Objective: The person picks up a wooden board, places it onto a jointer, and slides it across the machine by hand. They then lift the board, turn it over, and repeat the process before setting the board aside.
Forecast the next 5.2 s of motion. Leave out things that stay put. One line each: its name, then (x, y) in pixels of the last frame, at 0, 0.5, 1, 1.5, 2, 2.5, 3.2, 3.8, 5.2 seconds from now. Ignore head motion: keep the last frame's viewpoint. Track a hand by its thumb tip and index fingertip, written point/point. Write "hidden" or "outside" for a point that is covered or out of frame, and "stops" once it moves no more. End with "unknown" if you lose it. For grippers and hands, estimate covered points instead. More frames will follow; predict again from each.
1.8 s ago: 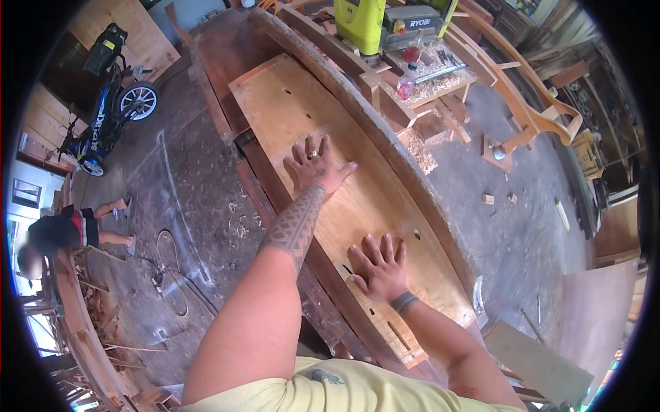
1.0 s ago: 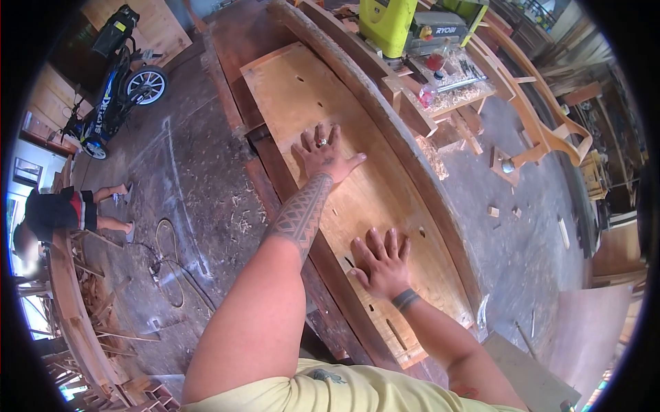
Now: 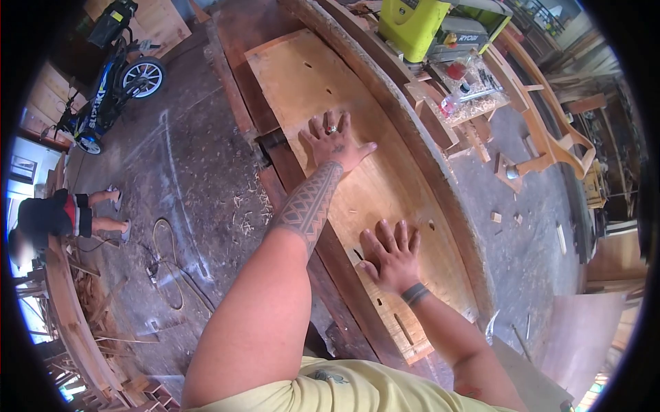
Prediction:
long wooden board: (367, 184) (356, 166) (353, 159) (345, 149) (337, 138) (330, 128) (318, 112) (306, 97) (295, 85)
left hand: (371, 147)/(343, 112) (365, 137)/(338, 103) (361, 129)/(334, 98) (353, 119)/(327, 89) (345, 109)/(321, 81) (338, 97)/(313, 72) unknown
right hand: (363, 263)/(368, 231) (356, 253)/(362, 221) (351, 244)/(356, 211) (343, 230)/(349, 197) (335, 216)/(340, 183) unknown

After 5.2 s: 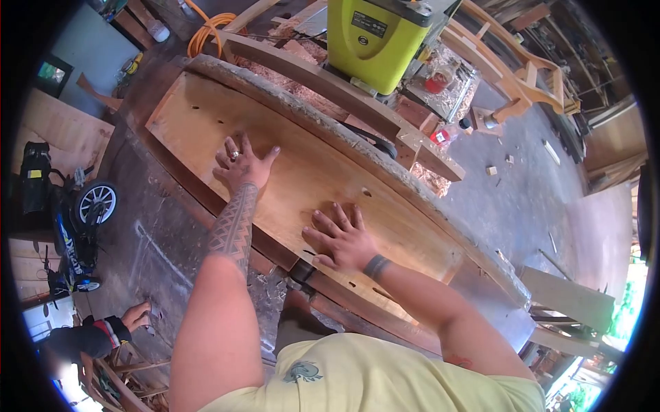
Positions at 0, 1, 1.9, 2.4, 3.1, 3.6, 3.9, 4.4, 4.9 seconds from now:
long wooden board: (289, 192) (265, 173) (248, 164) (233, 156) (225, 148) (223, 143) (221, 141) (221, 142) (210, 134)
left hand: (276, 151)/(240, 132) (255, 135)/(222, 120) (238, 125)/(208, 113) (230, 120)/(202, 110) (222, 114)/(195, 105) (218, 112)/(193, 103) (217, 113)/(193, 102) (213, 109)/(189, 98) unknown
right hand: (317, 258)/(308, 229) (292, 238)/(283, 210) unknown

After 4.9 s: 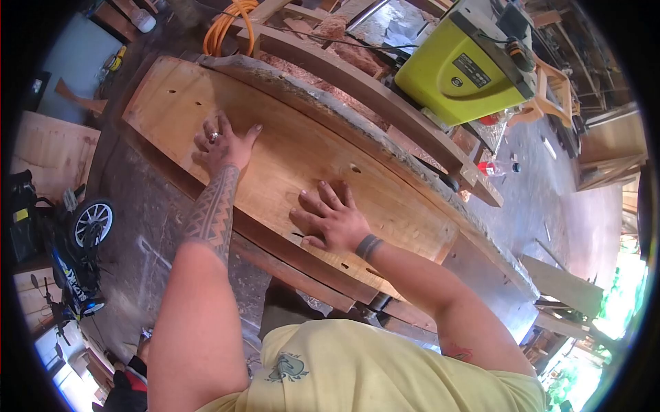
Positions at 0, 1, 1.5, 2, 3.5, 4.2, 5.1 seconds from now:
long wooden board: (272, 170) (259, 159) (234, 144) (189, 118) (143, 256) (138, 231) (136, 168)

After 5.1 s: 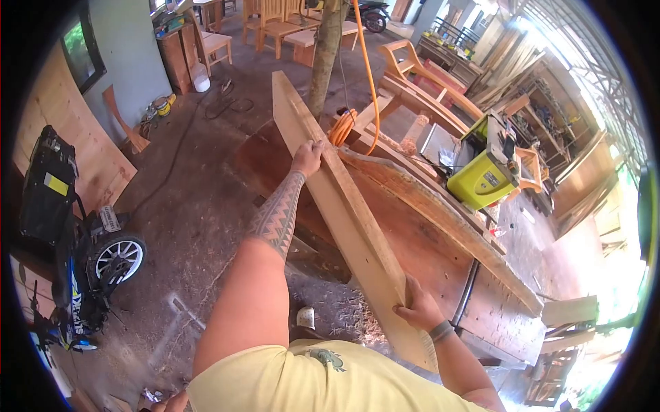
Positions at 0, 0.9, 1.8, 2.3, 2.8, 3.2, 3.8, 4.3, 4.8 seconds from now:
long wooden board: (345, 216) (343, 210) (324, 175) (323, 176) (334, 193) (351, 213) (349, 209) (349, 210) (341, 197)
left hand: (322, 140)/(317, 151) (321, 136)/(310, 144) (295, 97)/(294, 107) (298, 103)/(298, 114) (300, 112)/(298, 118) (292, 122)/(287, 114) (291, 112)/(295, 106) (292, 113)/(293, 106) (287, 120)/(286, 114)

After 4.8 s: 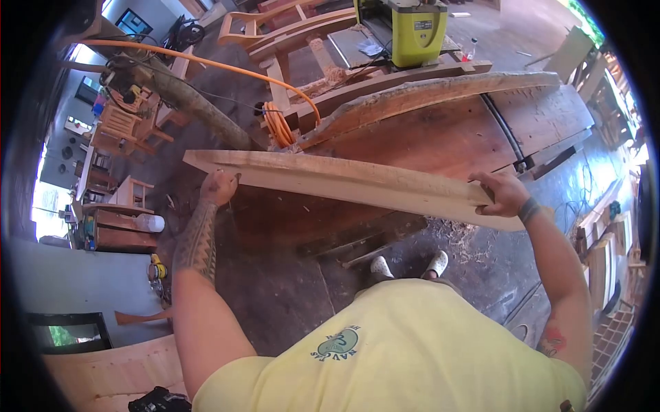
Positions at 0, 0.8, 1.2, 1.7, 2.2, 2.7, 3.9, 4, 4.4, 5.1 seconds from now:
long wooden board: (351, 184) (392, 192) (387, 190) (366, 186) (348, 183) (413, 194) (466, 230) (461, 236) (432, 237) (458, 239)
left hand: (237, 182)/(231, 179) (443, 210)/(441, 183) (442, 206)/(440, 183) (442, 199)/(439, 185) (441, 203)/(441, 183) (445, 207)/(442, 183) (479, 211)/(476, 182) (481, 208)/(473, 187) (378, 257)/(390, 270) (395, 232)/(408, 226)
right hand: (482, 213)/(474, 179) (467, 210)/(476, 205) (468, 225)/(472, 221) (463, 206)/(475, 202) (464, 209)/(475, 204) (516, 227)/(530, 216) (552, 241)/(555, 236) (562, 251)/(558, 249) (567, 301)/(560, 297) (556, 332)/(550, 328)

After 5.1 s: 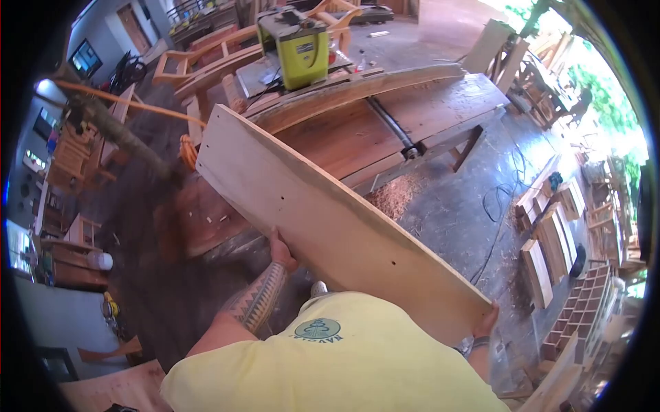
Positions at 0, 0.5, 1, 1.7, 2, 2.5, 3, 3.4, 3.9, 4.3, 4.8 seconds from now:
long wooden board: (335, 225) (441, 200) (493, 187) (513, 157) (525, 136) (500, 95) (494, 78) (490, 76) (486, 81) (481, 75) (481, 91)
left hand: (272, 226)/(288, 221) (390, 180)/(397, 185) (460, 161)/(461, 171) (489, 152)/(489, 156) (507, 138)/(496, 137) (475, 116)/(487, 116) (501, 77)/(500, 67) (495, 71)/(486, 67) (498, 72)/(489, 68) (499, 73)/(493, 64) (505, 90)/(501, 82)
right hand: (494, 301)/(485, 299) (521, 322)/(515, 315) (552, 305)/(548, 299) (587, 215)/(584, 212) (590, 156)/(587, 157) (555, 77)/(552, 78) (514, 64)/(512, 64) (500, 57)/(499, 58) (499, 51)/(492, 55) (510, 59)/(506, 61) (510, 79)/(509, 83)

